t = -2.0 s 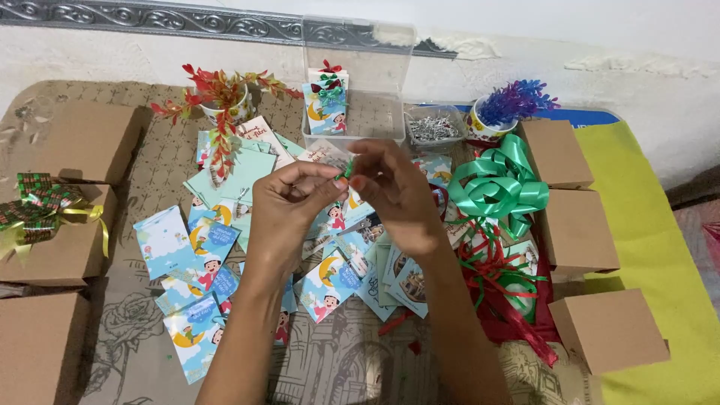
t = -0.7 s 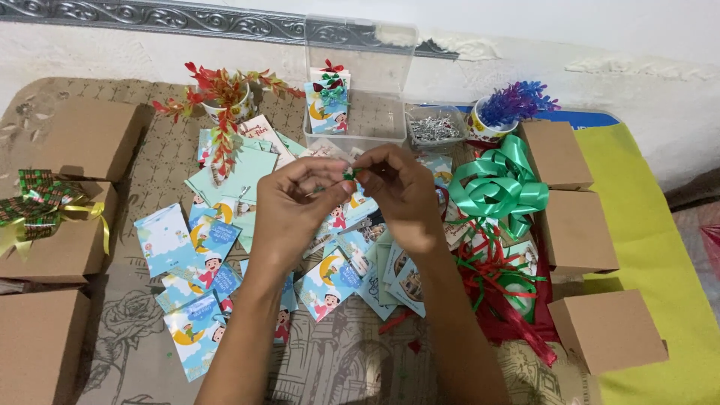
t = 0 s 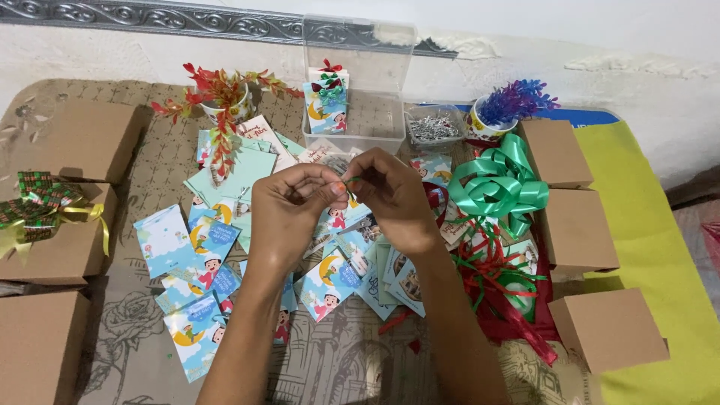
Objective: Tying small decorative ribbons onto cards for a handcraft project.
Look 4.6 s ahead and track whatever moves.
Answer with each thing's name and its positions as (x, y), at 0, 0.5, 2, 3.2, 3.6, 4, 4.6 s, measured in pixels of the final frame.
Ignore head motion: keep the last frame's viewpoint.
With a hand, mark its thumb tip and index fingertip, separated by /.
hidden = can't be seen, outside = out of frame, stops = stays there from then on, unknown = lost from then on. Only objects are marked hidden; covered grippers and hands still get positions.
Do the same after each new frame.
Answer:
small green ribbon bow: (349, 183) (345, 184) (357, 170) (348, 179) (346, 172) (344, 173) (339, 177)
left hand: (344, 186)/(343, 182) (339, 182)/(340, 179) (349, 178)/(336, 150) (342, 181)/(344, 174) (344, 179)/(339, 171) (347, 181)/(336, 169) (346, 186)/(334, 168)
right hand: (350, 179)/(345, 180) (356, 175)/(348, 174) (355, 180)/(368, 145) (361, 169)/(355, 173) (351, 182)/(353, 162) (354, 183)/(358, 161) (348, 177)/(345, 173)

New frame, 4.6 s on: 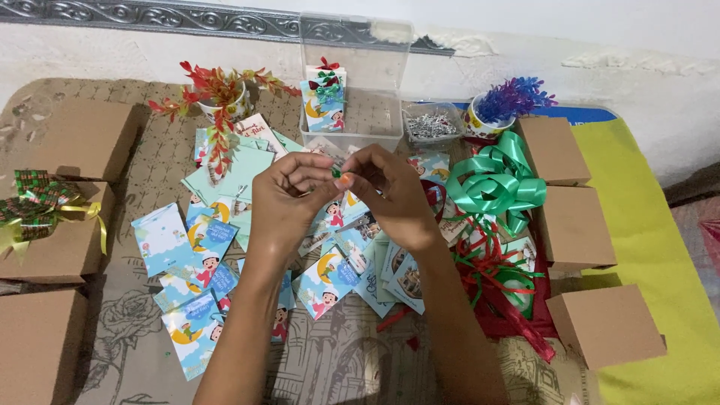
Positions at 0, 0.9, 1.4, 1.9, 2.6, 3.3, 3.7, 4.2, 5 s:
small green ribbon bow: (336, 173) (333, 180) (332, 171) (334, 175) (343, 180) (339, 184) (343, 189) (340, 182) (313, 191)
left hand: (343, 183)/(331, 164) (334, 190)/(323, 145) (329, 183)/(313, 140) (334, 185)/(321, 143) (345, 183)/(331, 141) (344, 191)/(331, 141) (351, 192)/(333, 144) (331, 183)/(324, 145) (278, 162)/(270, 132)
right hand: (345, 173)/(342, 169) (340, 173)/(339, 166) (344, 167)/(346, 155) (346, 165)/(338, 163) (348, 168)/(343, 170) (347, 164)/(335, 174) (342, 177)/(339, 182) (348, 168)/(341, 164) (325, 198)/(320, 190)

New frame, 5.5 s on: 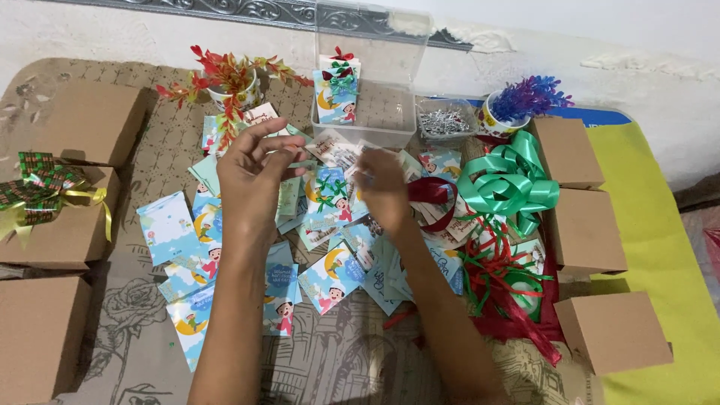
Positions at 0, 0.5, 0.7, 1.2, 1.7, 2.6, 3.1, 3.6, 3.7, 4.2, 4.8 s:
dark red ribbon strip: (430, 196) (383, 138) (360, 159) (349, 152) (435, 148) stops
bunch of thin red and green ribbons: (495, 270) (495, 270) (495, 270) (495, 270) (495, 270) (504, 245) (439, 144) (389, 166) stops
dark red satin ribbon length: (530, 331) (530, 331) (530, 331) (530, 331) (530, 331) (530, 331) (530, 331) (530, 331) (530, 331) (447, 226) (386, 149)
left hand: (290, 153)/(286, 122) (310, 164)/(308, 132) (341, 182)/(360, 141) (293, 154)/(303, 143) (377, 194)/(384, 175) (478, 254)/(481, 255) (332, 190)/(342, 167) (409, 196)/(401, 184) (424, 203)/(416, 193) (456, 233)/(451, 229) (349, 168)/(357, 155)
right hand: (356, 176)/(358, 167) (386, 150)/(388, 154) (360, 162)/(363, 168) (399, 163)/(397, 158) (499, 147)/(530, 121) (351, 181)/(349, 146) (356, 176)/(350, 146) (390, 156)/(383, 135) (409, 153)/(408, 128) (435, 141)/(435, 116) (399, 163)/(403, 146)

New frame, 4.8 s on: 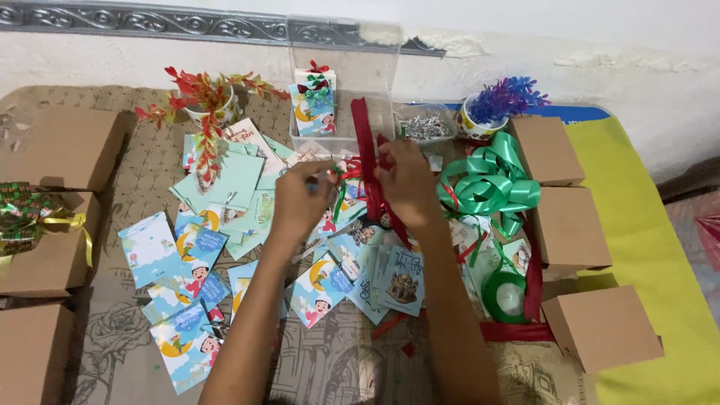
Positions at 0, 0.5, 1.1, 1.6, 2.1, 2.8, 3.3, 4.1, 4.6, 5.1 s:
dark red satin ribbon length: (367, 158) (395, 143) (390, 148) (359, 186) (337, 196) (335, 202) (335, 197) (337, 199) (328, 183) (344, 197)
left hand: (329, 179)/(337, 165) (310, 173)/(318, 157) (323, 180)/(332, 162) (330, 188)/(352, 177) (310, 204)/(323, 200) (321, 232)/(316, 229) (318, 230)/(313, 228) (317, 227)/(325, 220) (286, 172)/(290, 188) (314, 210)/(317, 235)
right hand: (379, 172)/(381, 154) (418, 170)/(423, 166) (412, 159)/(411, 153) (351, 196)/(341, 178) (359, 191)/(355, 182) (354, 203)/(362, 199) (357, 197)/(354, 189) (364, 181)/(364, 179) (365, 190)/(367, 191) (375, 182)/(380, 180)

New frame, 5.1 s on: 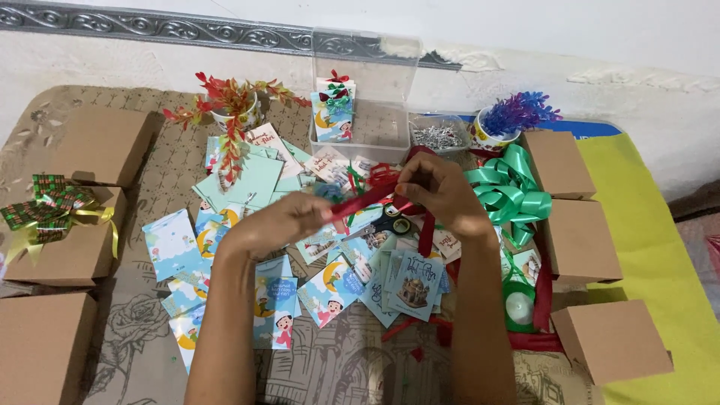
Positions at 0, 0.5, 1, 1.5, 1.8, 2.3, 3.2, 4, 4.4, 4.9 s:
dark red satin ribbon length: (362, 200) (349, 171) (352, 166) (346, 173) (345, 169) (340, 169) (339, 168) (339, 175) (343, 182) (346, 178)
left hand: (334, 211)/(335, 235) (317, 164)/(318, 157) (320, 162)/(327, 157) (321, 159)/(334, 153) (329, 162)/(344, 159) (339, 164)/(345, 166) (342, 172)/(336, 166) (338, 180)/(341, 167) (342, 186)/(353, 176) (353, 188)/(354, 177)
right hand: (394, 187)/(399, 185) (376, 180)/(375, 188) (387, 164)/(389, 172) (374, 161)/(366, 166) (369, 170)/(361, 168) (359, 174)/(356, 168) (353, 170)/(356, 163) (348, 176)/(342, 171) (356, 178)/(356, 171) (354, 178)/(356, 168)

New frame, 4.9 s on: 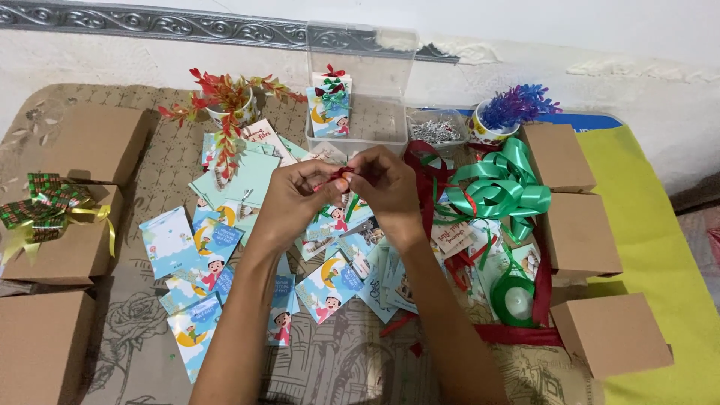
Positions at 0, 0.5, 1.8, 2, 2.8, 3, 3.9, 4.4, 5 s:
left hand: (348, 184)/(349, 173) (338, 165)/(345, 158) (350, 194)/(354, 177) (347, 191)/(352, 177) (340, 180)/(352, 169) (339, 178)/(346, 167) (335, 175)/(336, 162) (339, 175)/(340, 163) (344, 181)/(355, 172)
right hand: (349, 174)/(352, 164) (351, 168)/(354, 167) (348, 188)/(348, 181) (348, 184)/(349, 177) (352, 174)/(350, 170) (354, 175)/(350, 167) (348, 176)/(345, 159) (350, 173)/(347, 160) (359, 171)/(363, 170)

